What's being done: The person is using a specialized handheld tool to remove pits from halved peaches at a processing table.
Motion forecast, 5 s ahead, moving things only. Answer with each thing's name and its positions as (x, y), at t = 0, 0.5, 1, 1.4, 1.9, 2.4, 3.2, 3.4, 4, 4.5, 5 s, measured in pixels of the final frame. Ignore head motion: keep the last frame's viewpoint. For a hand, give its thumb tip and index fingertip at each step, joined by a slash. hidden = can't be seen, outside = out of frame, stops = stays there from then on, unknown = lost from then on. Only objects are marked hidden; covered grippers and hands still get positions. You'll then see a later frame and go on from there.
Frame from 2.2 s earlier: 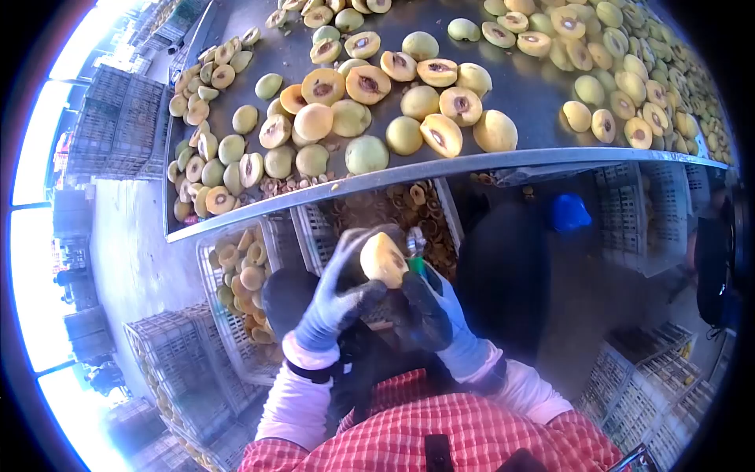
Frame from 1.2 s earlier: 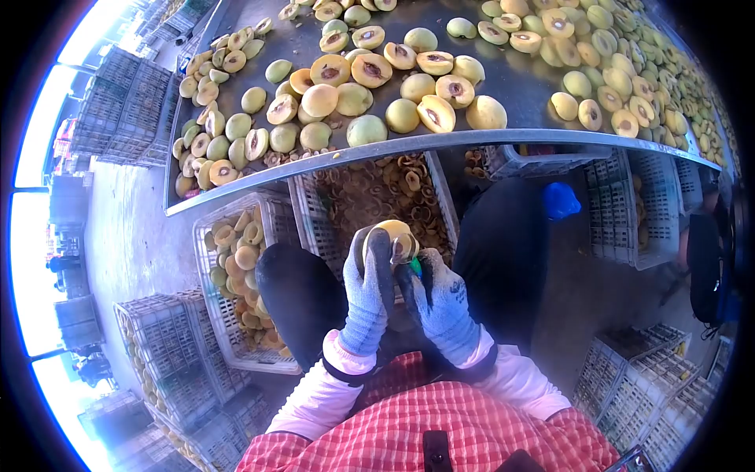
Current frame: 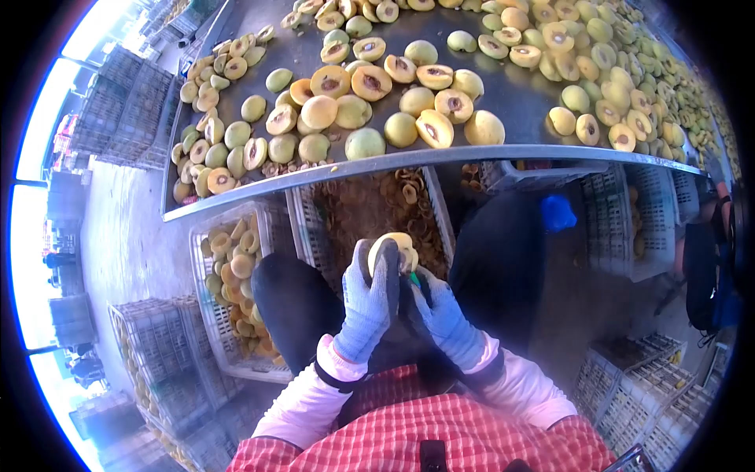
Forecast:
pitting tool with green and blue handle: (413, 276) (411, 279) (407, 287) (408, 301) (387, 275) (412, 273) (388, 240) (389, 248) (383, 286) (386, 280) (405, 236)
yellow peach half: (392, 254) (394, 255) (405, 264) (403, 266) (355, 284) (301, 297) hidden hidden hidden hidden hidden
small greenish peach half: (314, 147) (314, 147) (314, 147) (314, 147) (314, 147) (314, 147) (334, 172) (371, 227) (382, 251) (234, 266) hidden
orange-blushed peach half: (319, 112) (319, 112) (319, 112) (319, 112) (319, 112) (319, 112) (319, 112) (319, 112) (319, 112) (319, 112) (339, 137)
left hand: (389, 248)/(393, 250) (387, 250)/(393, 246) (402, 258)/(406, 254) (384, 256)/(398, 252) (357, 287)/(344, 266) (287, 295)/(286, 286) (335, 171)/(330, 147) (346, 209)/(367, 193) (380, 239)/(390, 225) (238, 261)/(223, 253) (359, 148)/(343, 119)
right hand: (405, 289)/(402, 271) (401, 288)/(406, 269) (413, 291)/(398, 318) (417, 287)/(413, 323) (371, 290)/(380, 275) (385, 284)/(386, 280) (382, 250)/(374, 253) (379, 257)/(380, 259) (398, 277)/(378, 307) (395, 269)/(376, 294) (407, 244)/(393, 251)

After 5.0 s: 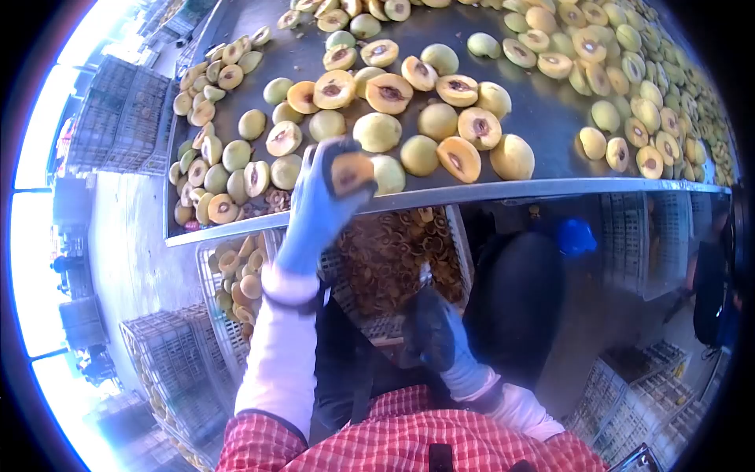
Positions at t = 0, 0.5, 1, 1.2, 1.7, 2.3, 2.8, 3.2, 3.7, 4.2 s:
pitting tool with green and blue handle: (426, 289) (428, 303) (423, 339) (427, 333) (457, 299) (447, 302) (438, 329) (450, 317) (435, 349) (422, 344)
orange-blushed peach half: (350, 173) (392, 302) (406, 326) (412, 324) (398, 326) (413, 318) (400, 332) (410, 325) (404, 319) (400, 333)
left hand: (373, 188)/(354, 152) (371, 284)/(395, 271) (398, 309)/(405, 295) (403, 309)/(410, 294) (395, 306)/(401, 293) (407, 310)/(411, 292) (402, 323)/(400, 305) (411, 321)/(402, 302) (396, 313)/(398, 298) (384, 331)/(388, 305)
right hand: (428, 300)/(412, 303) (410, 318)/(417, 305) (411, 351)/(413, 339) (416, 344)/(418, 330) (432, 319)/(440, 314) (432, 320)/(441, 293) (419, 335)/(434, 321) (429, 332)/(437, 314) (421, 345)/(432, 337) (417, 354)/(419, 344)

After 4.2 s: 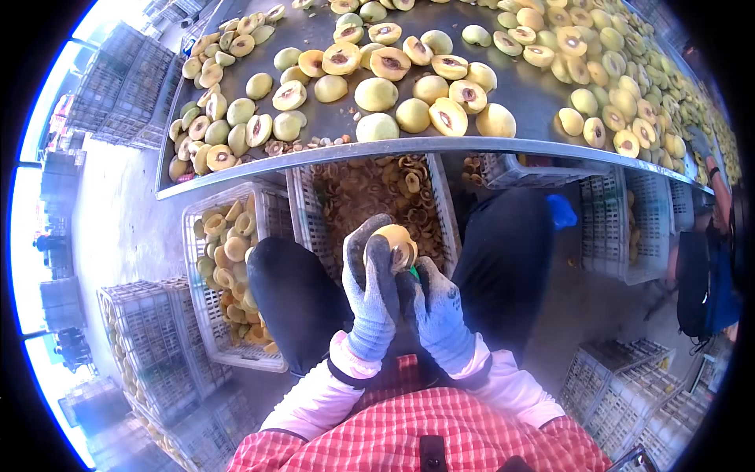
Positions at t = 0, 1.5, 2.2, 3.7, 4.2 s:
pitting tool with green and blue handle: (413, 271) (414, 284) (397, 259) (410, 266) (412, 258)
orange-blushed peach half: (394, 247) (412, 250) (247, 245) stops
pale green peach half: (377, 129) (377, 129) (378, 126) (405, 237) (405, 227)
left hand: (379, 241)/(381, 223) (396, 229)/(416, 229) (383, 126)/(351, 115) (393, 234)/(398, 216) (412, 216)/(414, 202)
right hand: (408, 281)/(410, 273) (426, 267)/(415, 307) (398, 262)/(379, 271) (400, 275)/(402, 268) (408, 262)/(390, 269)

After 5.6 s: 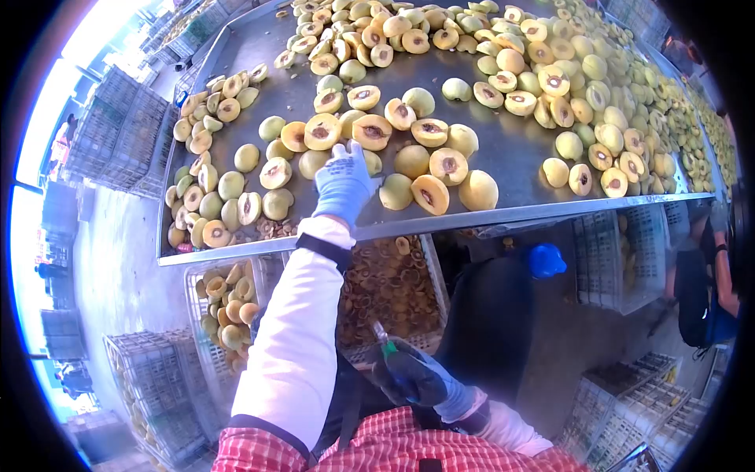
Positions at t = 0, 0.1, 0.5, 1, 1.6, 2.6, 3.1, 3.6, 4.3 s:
pitting tool with green and blue handle: (388, 347) (393, 339) (413, 309) (409, 324) (394, 358) (406, 343) (401, 343) (390, 381) (398, 382)
large yellow-green peach half: (365, 163) (366, 166) (375, 289) (371, 333) (373, 339) (383, 324) (375, 338) (384, 346) (396, 344)
left hand: (378, 175)/(351, 153) (383, 181)/(356, 155) (360, 306)/(374, 269) (359, 350)/(363, 303) (359, 342)/(363, 320) (373, 329)/(371, 313) (373, 341)/(359, 323) (390, 351)/(377, 325) (409, 348)/(405, 326)
right hand: (396, 358)/(372, 357) (400, 346)/(375, 338) (421, 318)/(399, 327) (392, 344)/(403, 305) (386, 368)/(393, 359) (399, 354)/(396, 346) (395, 355)/(393, 342) (397, 372)/(391, 400) (406, 368)/(396, 397)

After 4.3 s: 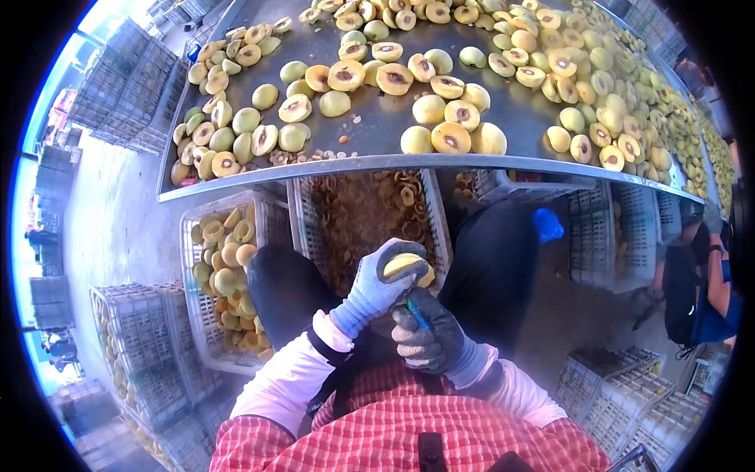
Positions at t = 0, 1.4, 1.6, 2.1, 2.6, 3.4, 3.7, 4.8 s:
pitting tool with green and blue handle: (412, 307) (406, 286) (402, 275) (426, 255) (436, 251) (429, 268) (428, 274) (392, 284)
large yellow-green peach half: (408, 270) (225, 281) hidden hidden hidden hidden hidden hidden
yellow-green peach half: (416, 140) (416, 140) (416, 140) (380, 134) (423, 218) (418, 245) (413, 252) hidden
left hand: (423, 272)/(419, 250) (222, 284)/(210, 275) (294, 215)/(263, 194) (391, 151)/(380, 113) (407, 207)/(427, 189) (408, 234)/(417, 222) (417, 238)/(424, 234) (418, 161)/(399, 117)
right hand: (419, 293)/(410, 321) (412, 276)/(395, 305) (410, 267)/(392, 291) (434, 246)/(411, 251) (430, 255)/(429, 255) (421, 276)/(418, 273) (421, 283)/(412, 286) (401, 273)/(388, 300)

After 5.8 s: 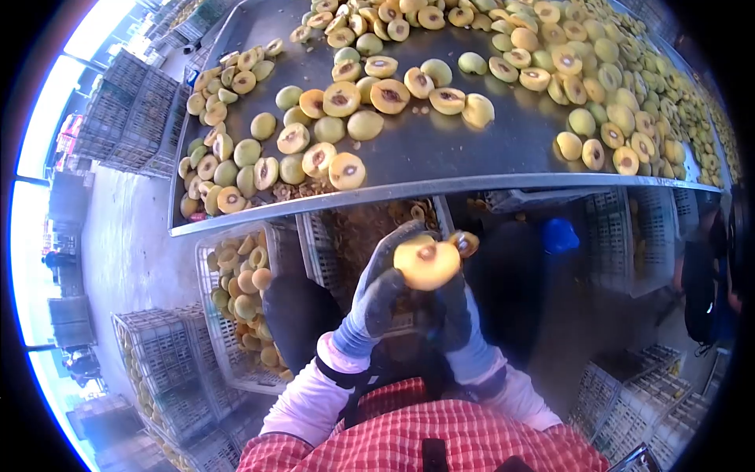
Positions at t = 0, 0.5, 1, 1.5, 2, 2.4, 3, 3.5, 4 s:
pitting tool with green and blue handle: (419, 292) (435, 278) (425, 289) (413, 305) (421, 309) (425, 305) (420, 328) (418, 332) (410, 332)
large pointed yellow peach half: (426, 262) (393, 282) (396, 289) (388, 289) (396, 288) (402, 287) (411, 291) (410, 295) (410, 298)
left hand: (397, 276)/(410, 224) (390, 297)/(369, 247) (403, 292)/(388, 261) (375, 284)/(374, 258) (399, 282)/(392, 265) (402, 281)/(391, 260) (419, 291)/(415, 266) (419, 296)/(416, 277) (405, 288)/(416, 279)
right hand: (433, 283)/(424, 271) (417, 293)/(414, 282) (416, 299)/(427, 276) (406, 314)/(415, 307) (411, 322)/(409, 312) (415, 323)/(417, 305) (434, 314)/(413, 346) (427, 319)/(414, 349) (421, 318)/(414, 352)

